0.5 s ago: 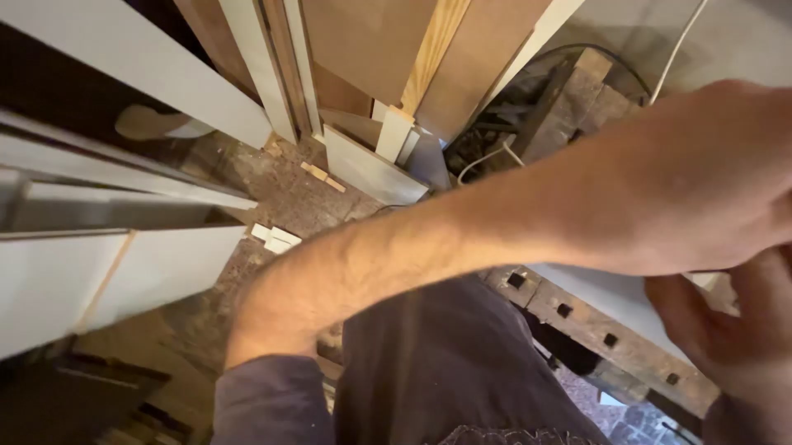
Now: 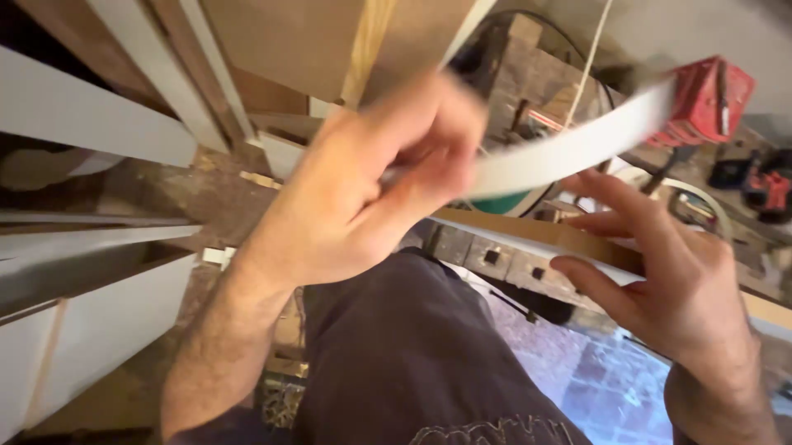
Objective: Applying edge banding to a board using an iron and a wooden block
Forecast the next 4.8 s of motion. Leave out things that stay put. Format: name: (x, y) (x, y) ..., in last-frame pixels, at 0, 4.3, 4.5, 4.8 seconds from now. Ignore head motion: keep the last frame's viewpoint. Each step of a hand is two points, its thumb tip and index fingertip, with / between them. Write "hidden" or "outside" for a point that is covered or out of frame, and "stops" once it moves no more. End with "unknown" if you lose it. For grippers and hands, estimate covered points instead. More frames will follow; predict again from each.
white edge banding strip: (567, 152) hidden (586, 178) (562, 169)
white laminated board: (582, 245) (613, 252) (568, 199) (667, 189)
left hand: (462, 165)/(465, 170) (421, 197)/(424, 196) (388, 164)/(387, 184) (485, 131)/(486, 75)

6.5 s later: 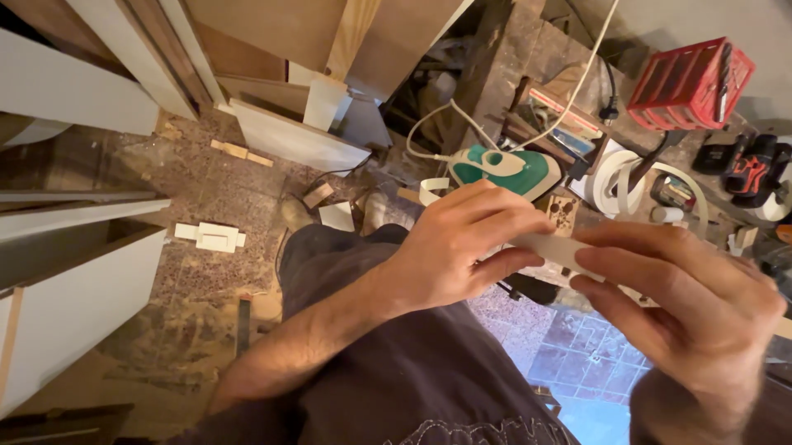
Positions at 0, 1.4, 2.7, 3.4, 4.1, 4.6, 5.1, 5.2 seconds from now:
white edge banding strip: (551, 248) (505, 238) (518, 248) (517, 251) (515, 250) (509, 247) (498, 243) (486, 231)
white laminated board: (643, 287) (540, 259) (543, 265) (538, 264) (537, 262) (532, 252) (531, 239) (529, 236)
left hand: (543, 254)/(548, 226) (398, 194)/(399, 201) (404, 195)/(403, 196) (403, 194)/(403, 196) (402, 193)/(402, 196) (400, 192)/(399, 196) (399, 191)/(391, 193) (394, 188)/(390, 186)
right hand: (570, 285)/(580, 257) (582, 288)/(585, 273) (602, 319)/(592, 281) (590, 333)/(576, 303) (588, 308)/(590, 282) (583, 312)/(579, 279) (566, 298)/(574, 282) (563, 298)/(571, 274)

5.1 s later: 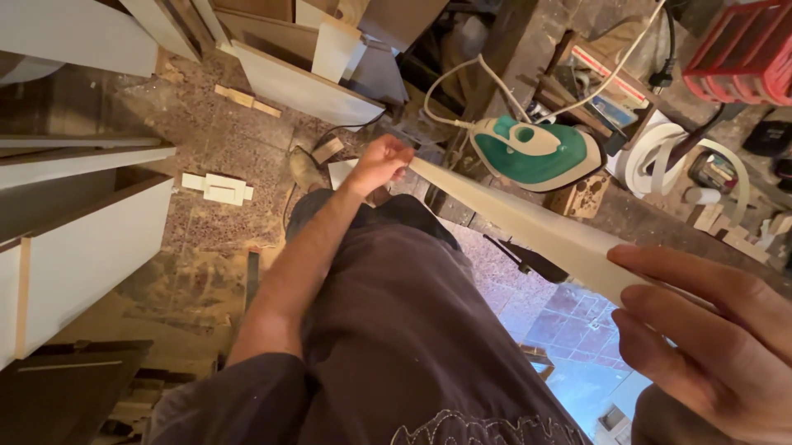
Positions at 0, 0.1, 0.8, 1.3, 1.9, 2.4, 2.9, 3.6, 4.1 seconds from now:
white edge banding strip: (526, 224) (523, 223) (527, 218) (544, 222) (560, 241) (638, 269) (676, 290) (724, 307) hidden
white laminated board: (582, 239) (579, 235) (606, 227) (639, 226) outside outside outside outside outside
green and white clothes iron: (533, 152) (533, 152) (536, 147) (541, 143) outside hidden (749, 326) (725, 291) (751, 295)
left hand: (414, 152)/(405, 153) (409, 148)/(405, 145) (499, 158)/(513, 122) (505, 145)/(529, 122) (421, 55)/outside (539, 327)/(498, 153) (558, 323)/(553, 193) (547, 295)/(559, 193) (571, 305)/(562, 190)
right hand: (618, 317)/(634, 301) (614, 317)/(632, 292) (607, 320)/(614, 287) (614, 319)/(630, 291) (638, 306)/(653, 303) (663, 309)/(680, 299) (697, 319)/(718, 309) (730, 339)/(749, 319) (726, 337)/(759, 318)

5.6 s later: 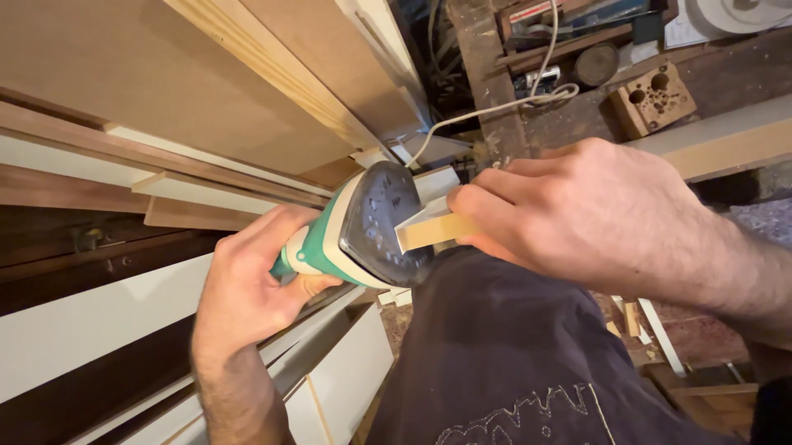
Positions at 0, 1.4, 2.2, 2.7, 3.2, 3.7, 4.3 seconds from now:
white edge banding strip: (405, 231) (395, 221) (396, 217) (398, 219) (401, 224) (406, 221) (404, 207)
white laminated board: (705, 146) (555, 149) (545, 143) (544, 143) (556, 142) (556, 139) (523, 138)
green and white clothes iron: (353, 229) (354, 235) (368, 223) (386, 211) (400, 207) (407, 204) (408, 199)
left hand: (345, 277)/(330, 227) (323, 253)/(331, 221) (355, 236)/(350, 214) (382, 236)/(367, 208) (390, 236)/(381, 203) (401, 234)/(390, 199) (407, 223)/(397, 193)
right hand: (459, 236)/(507, 221) (460, 205)/(467, 201) (459, 204)/(463, 204) (467, 201)/(459, 202) (462, 205)/(469, 205) (474, 199)/(467, 202) (472, 218)/(453, 197)

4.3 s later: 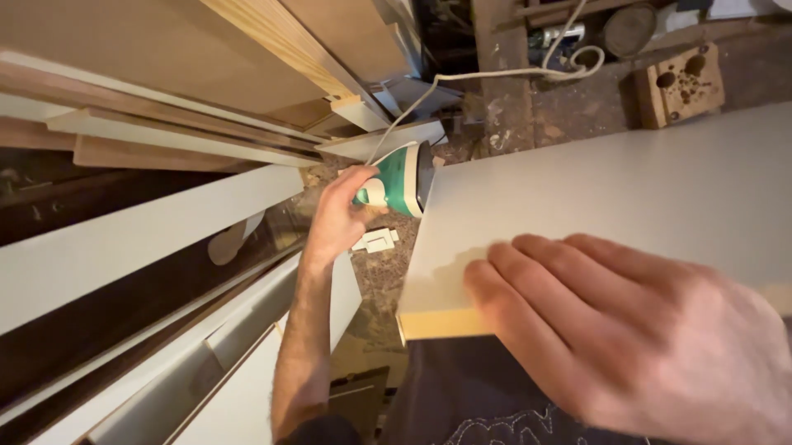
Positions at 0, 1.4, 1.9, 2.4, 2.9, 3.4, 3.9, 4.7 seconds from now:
white edge banding strip: (410, 272) hidden hidden (399, 272) (408, 283) (405, 288) (404, 286) (406, 271)
white laminated board: (594, 204) hidden hidden (452, 250) (482, 247) (464, 272) (457, 279) (464, 274)
green and white clothes iron: (396, 180) (398, 160) (404, 165) (407, 173) (408, 174) (408, 175) (405, 177) (401, 184)
left hand: (393, 210)/(383, 173) (375, 189)/(385, 154) (381, 187)/(392, 158) (401, 194)/(395, 161) (405, 198)/(397, 172) (403, 197)/(398, 175) (401, 199)/(395, 176) (395, 208)/(389, 174)

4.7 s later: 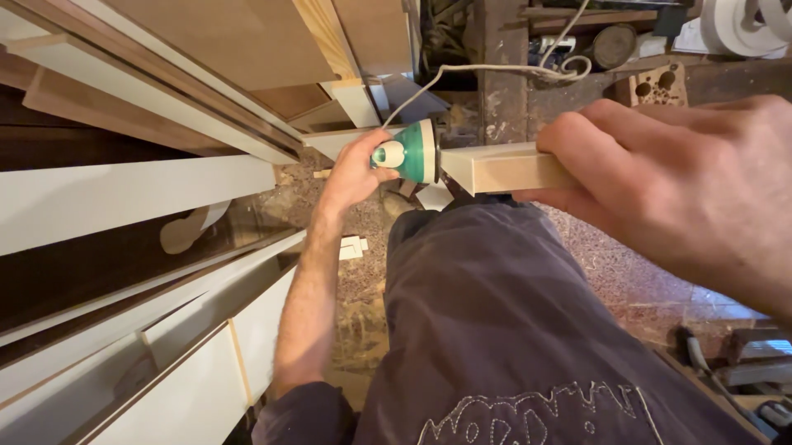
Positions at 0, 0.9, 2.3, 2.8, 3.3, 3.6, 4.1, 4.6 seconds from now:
white edge banding strip: (458, 169) (469, 170) (477, 173) stops
green and white clothes iron: (408, 152) (411, 160) (423, 171) stops
left hand: (400, 176)/(397, 142) (404, 192)/(395, 149) (420, 219)/(398, 157) (426, 222)/(396, 158) stops
right hand: (518, 186)/(585, 162) (530, 169)/(601, 166) (567, 157)/(616, 174) (556, 165)/(616, 183) (568, 157)/(618, 188) (567, 157)/(616, 183) (568, 154)/(618, 185) (552, 171)/(610, 180)

